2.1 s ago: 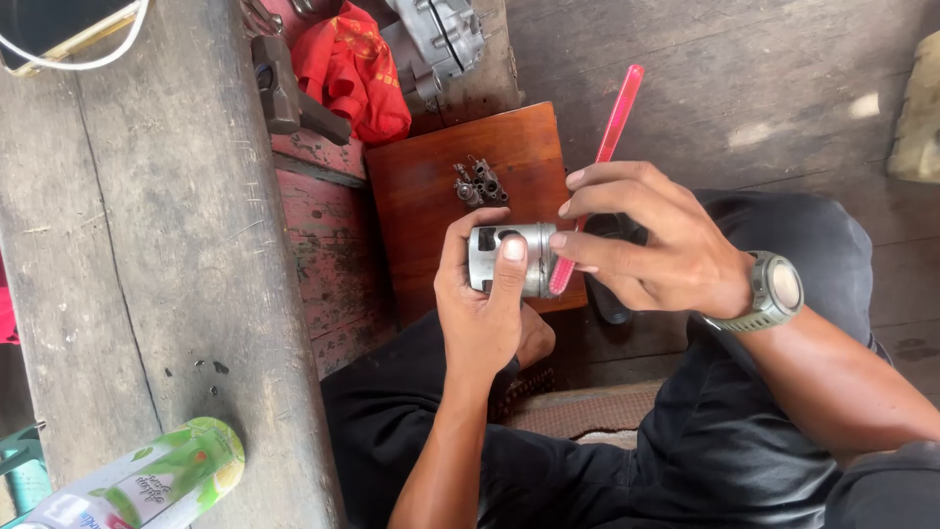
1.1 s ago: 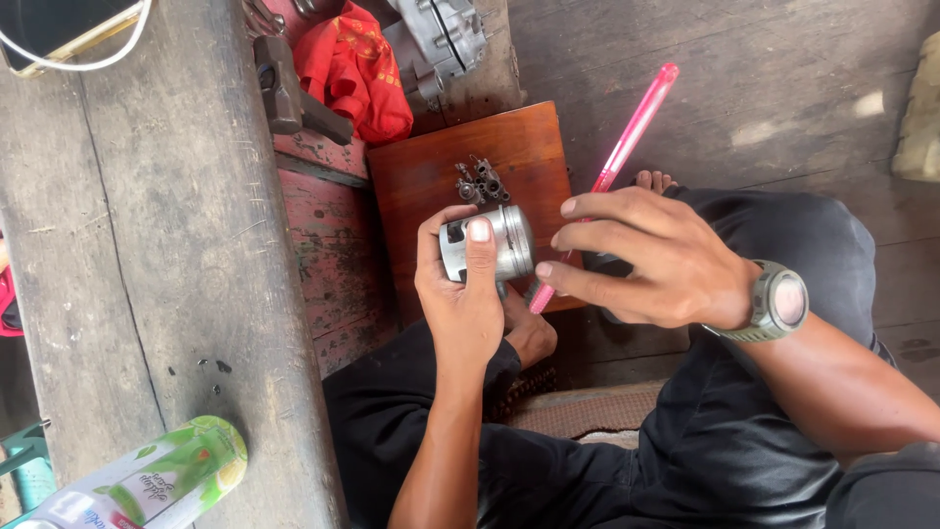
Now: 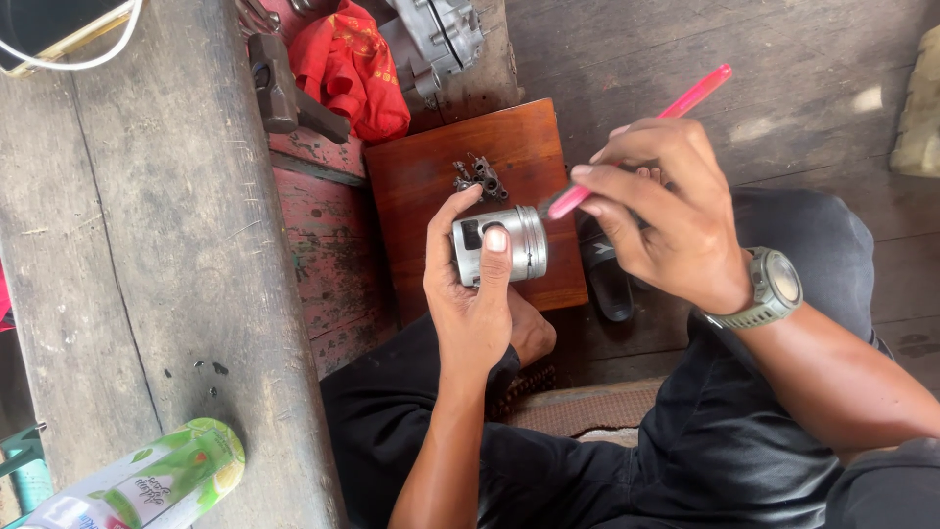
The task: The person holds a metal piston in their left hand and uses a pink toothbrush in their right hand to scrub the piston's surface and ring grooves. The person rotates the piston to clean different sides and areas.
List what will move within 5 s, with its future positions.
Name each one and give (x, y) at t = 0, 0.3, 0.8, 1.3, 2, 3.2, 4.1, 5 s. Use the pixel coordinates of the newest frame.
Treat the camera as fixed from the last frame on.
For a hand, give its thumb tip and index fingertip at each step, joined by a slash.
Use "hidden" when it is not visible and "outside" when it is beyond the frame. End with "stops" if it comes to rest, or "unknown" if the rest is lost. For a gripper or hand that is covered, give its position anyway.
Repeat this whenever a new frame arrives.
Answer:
silver metal piston: (499, 245) (493, 242) (474, 236) (469, 232) (495, 239) (506, 250) stops
pink toothbrush: (640, 140) (629, 157) (626, 163) (617, 161) (624, 156) (599, 169) (604, 157) (615, 160)
left hand: (499, 235)/(482, 194) (488, 232)/(476, 201) (463, 226)/(453, 208) (444, 221)/(452, 211) (502, 230)/(476, 189) (514, 238)/(494, 192) (500, 233)/(491, 198) (504, 225)/(493, 202)
right hand: (586, 203)/(579, 173) (561, 227)/(550, 217) (566, 237)/(547, 233) (563, 226)/(544, 230) (568, 213)/(561, 190) (570, 243)/(551, 215) (590, 218)/(560, 200) (592, 236)/(543, 242)

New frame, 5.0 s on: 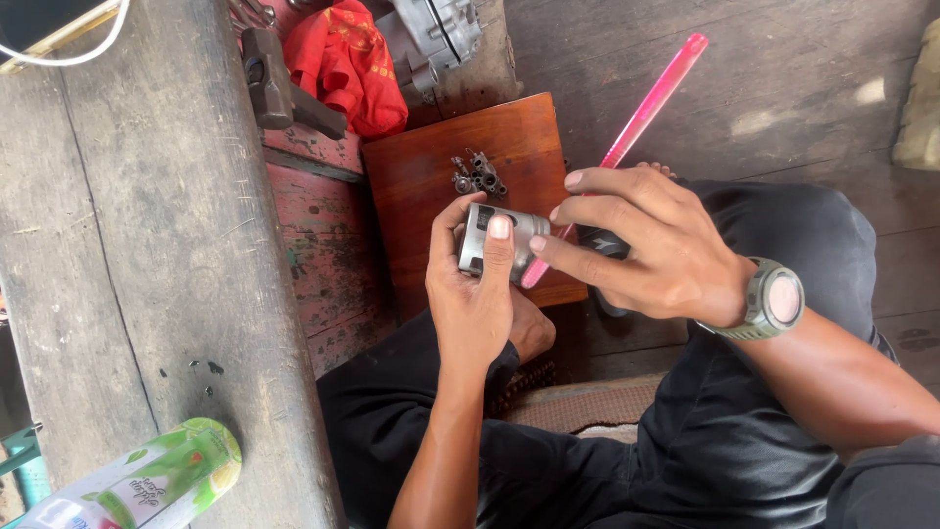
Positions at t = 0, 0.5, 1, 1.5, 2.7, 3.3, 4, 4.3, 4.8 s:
silver metal piston: (504, 244) (501, 245) (508, 239) (516, 244) (525, 248) (538, 255) (550, 265) (541, 262) (535, 261)
pink toothbrush: (613, 157) (619, 151) (625, 135) (592, 178) (586, 198) (588, 212) (603, 220) (595, 214) (590, 211)
left hand: (501, 224)/(490, 200) (495, 224)/(486, 207) (531, 246)/(491, 207) (533, 248)/(502, 214) (548, 262)/(515, 217) (571, 296)/(527, 219) (587, 305)/(510, 217) (580, 294)/(509, 217) (572, 266)/(512, 226)
right hand: (590, 234)/(540, 241) (582, 220)/(543, 227) (589, 201)/(567, 177) (605, 234)/(569, 210) (612, 254)/(565, 241) (616, 259)/(586, 241) (620, 258)/(622, 233) (619, 236)/(600, 213) (609, 244)/(580, 217)

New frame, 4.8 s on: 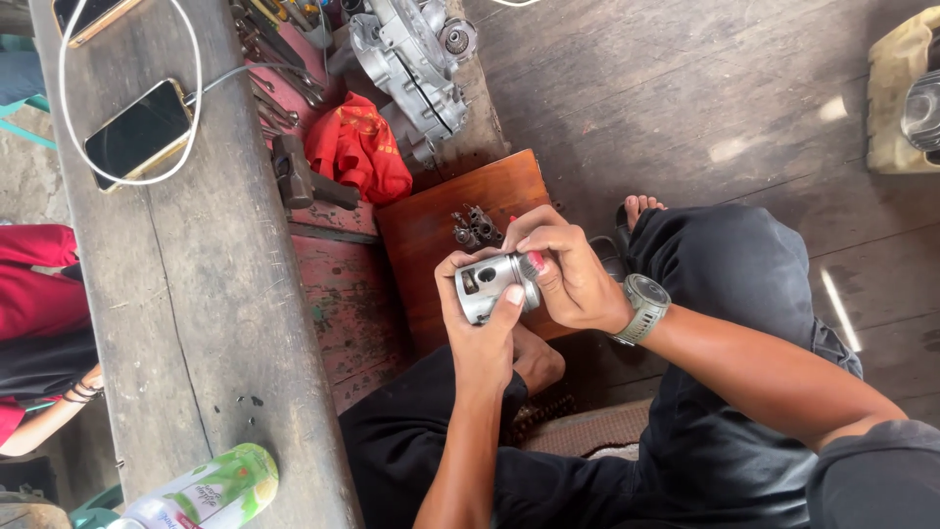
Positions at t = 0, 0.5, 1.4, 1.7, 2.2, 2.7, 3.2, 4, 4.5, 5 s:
silver metal piston: (496, 288) (493, 283) (492, 277) (494, 270) (498, 272) (502, 272) (496, 269) (473, 273) stops
pink toothbrush: (526, 244) (524, 235) (532, 231) (534, 225) (537, 225) (538, 227) (536, 218) (525, 223) (531, 228) (533, 231)
left hand: (524, 289)/(477, 262) (480, 277)/(467, 255) (475, 268)/(474, 249) (524, 289)/(474, 246) (527, 291)/(476, 246) (529, 295)/(484, 248) (518, 294)/(478, 246) (427, 263)/(466, 235) (424, 262)/(472, 240) (425, 257)/(472, 247)
right hand: (542, 267)/(521, 249) (534, 256)/(516, 242) (538, 238)/(527, 227) (539, 233)/(528, 220) (541, 231)/(530, 220) (541, 234)/(530, 220) (538, 223)/(524, 207) (506, 236)/(491, 240) (508, 245)/(487, 251) (506, 255)/(481, 251)

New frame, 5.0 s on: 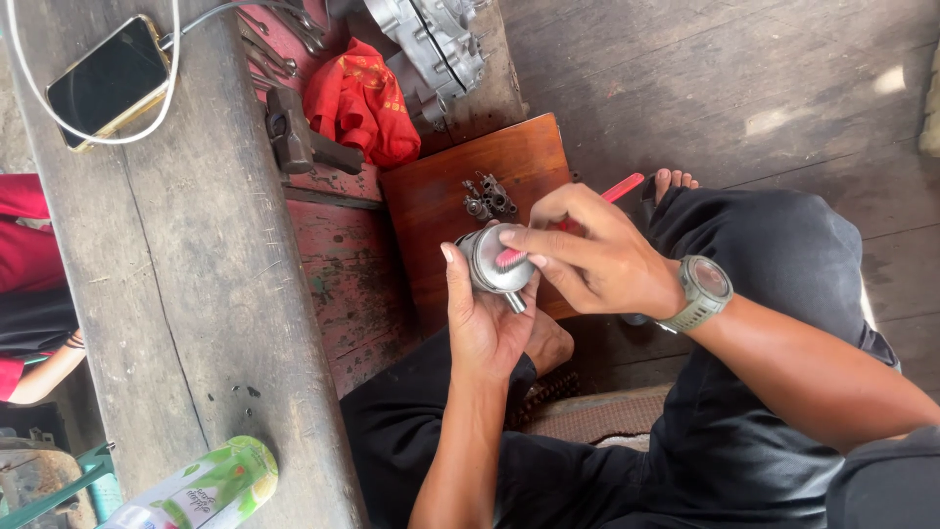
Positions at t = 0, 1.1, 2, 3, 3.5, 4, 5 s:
silver metal piston: (495, 259) (497, 266) (499, 274) (491, 278) (480, 272) stops
pink toothbrush: (571, 220) (582, 209) (581, 230) (578, 239) (557, 201) (533, 226) (535, 232)
left hand: (442, 242)/(494, 231) (452, 246)/(495, 239) (469, 249)/(511, 225) (466, 260)/(498, 225) (462, 261)/(470, 221) (464, 258)/(463, 230) (462, 259)/(461, 234)
right hand: (537, 247)/(509, 241) (535, 256)/(503, 230) (535, 276)/(526, 260) (536, 289)/(524, 277) (537, 247)/(520, 238) (529, 266)/(512, 262) (533, 264)/(520, 271)

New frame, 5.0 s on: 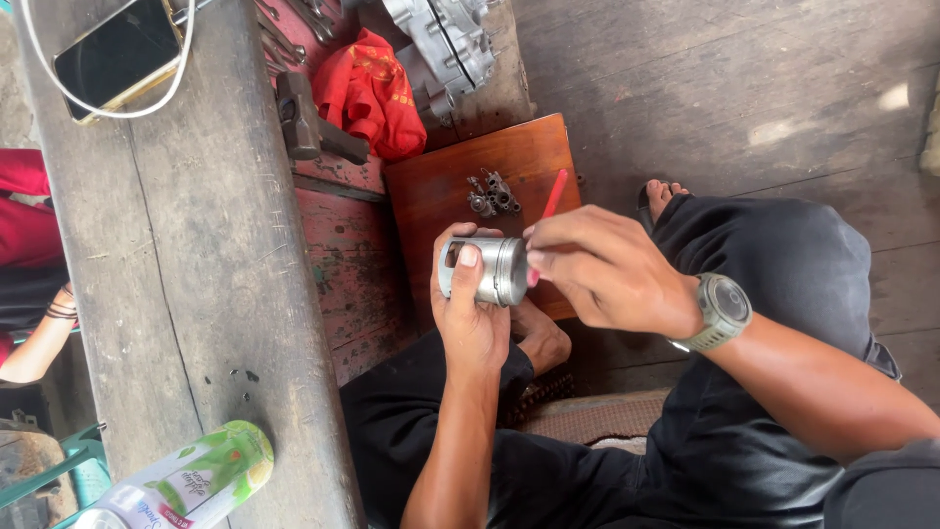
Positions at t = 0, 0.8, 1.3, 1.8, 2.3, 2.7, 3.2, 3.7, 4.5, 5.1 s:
pink toothbrush: (548, 226) (547, 216) (551, 208) (551, 204) (551, 221) (561, 214) (559, 218) (557, 233) stops
right hand: (544, 259)/(530, 266) (548, 246)/(531, 255) (551, 237)/(536, 246) (552, 232)/(538, 242) (543, 250)/(530, 259) (545, 246)/(540, 248) (545, 251)/(538, 250) (543, 266)/(535, 268) stops

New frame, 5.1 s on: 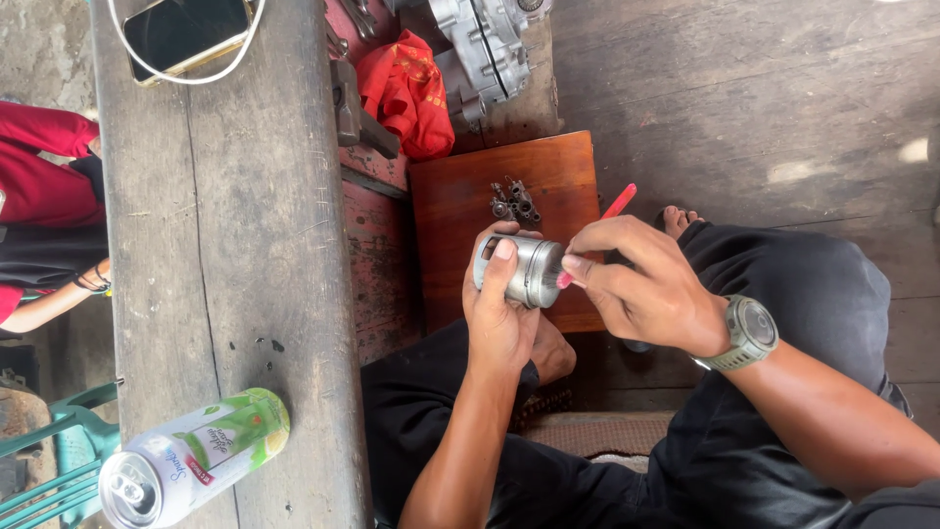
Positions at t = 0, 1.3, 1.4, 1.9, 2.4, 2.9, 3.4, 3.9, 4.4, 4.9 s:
silver metal piston: (517, 269) (517, 268) (516, 268) (520, 269) (518, 267) (519, 269) (517, 267) (528, 260) (531, 252) (534, 236)
pink toothbrush: (596, 235) (607, 217) (599, 229) (612, 210) (598, 231) (597, 231) (595, 227) (603, 229) (603, 233) (623, 241)
left hand: (509, 246)/(512, 225) (505, 246)/(513, 225) (504, 246)/(511, 225) (506, 246)/(514, 227) (505, 243)/(515, 227) (505, 245)/(515, 227) (502, 243)/(512, 225) (496, 243)/(518, 218) (519, 263)/(522, 207) (522, 253)/(512, 210)
right hand: (579, 266)/(565, 269) (575, 255)/(573, 264) (574, 264)/(569, 277) (581, 243)/(576, 251) (573, 270)/(571, 283) (578, 256)/(575, 261) (578, 259)/(568, 252) (584, 255)/(572, 248) (590, 242)/(578, 230) (597, 254)/(584, 243)

